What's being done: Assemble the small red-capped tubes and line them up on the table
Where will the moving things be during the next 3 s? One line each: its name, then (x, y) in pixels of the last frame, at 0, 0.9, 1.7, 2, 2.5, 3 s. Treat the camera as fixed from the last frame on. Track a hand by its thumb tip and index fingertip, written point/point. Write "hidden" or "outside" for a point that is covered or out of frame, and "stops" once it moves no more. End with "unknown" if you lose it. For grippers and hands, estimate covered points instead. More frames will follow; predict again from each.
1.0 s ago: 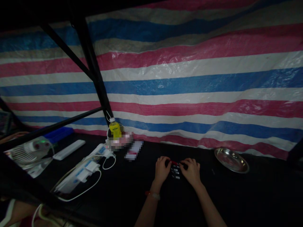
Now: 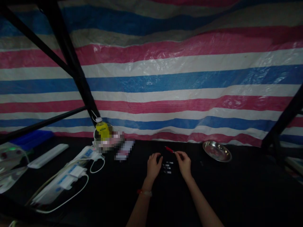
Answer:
red pen: (170, 149) (165, 155) (165, 155) (161, 153) (162, 156) (165, 158)
clear pen cap with red clip: hidden hidden hidden (173, 155) (180, 151) hidden
left hand: (161, 157)/(161, 155) (161, 155)/(159, 150) (161, 154)/(161, 153) (156, 152)/(156, 152) (157, 154)/(158, 154) (162, 157)/(160, 156)
right hand: (176, 153)/(176, 153) (174, 152)/(172, 157) (174, 152)/(171, 158) (174, 152)/(172, 157) (182, 153)/(179, 153) (182, 154)/(181, 156)

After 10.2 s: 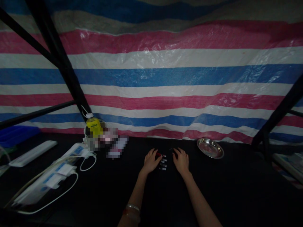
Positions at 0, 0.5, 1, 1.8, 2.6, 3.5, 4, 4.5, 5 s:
left hand: (161, 156)/(158, 151) (158, 153)/(159, 151) (161, 161)/(159, 160) (174, 165)/(178, 157) (170, 157)/(172, 154) (171, 158)/(173, 155) (172, 159)/(174, 156) (172, 159)/(174, 156) (174, 160)/(176, 157)
right hand: (175, 153)/(174, 149) (181, 150)/(180, 148) (177, 161)/(178, 160) (176, 159)/(175, 160) (190, 157)/(188, 151) (189, 155)/(186, 151) (177, 156)/(176, 153) (180, 155)/(180, 151) (181, 154)/(181, 152)

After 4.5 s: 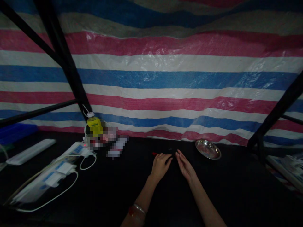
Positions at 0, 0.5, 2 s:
left hand: (171, 159)/(173, 156) (173, 160)/(175, 157) (170, 168)/(172, 162)
right hand: (179, 155)/(179, 151) (180, 155)/(180, 152) (174, 159)/(173, 157)

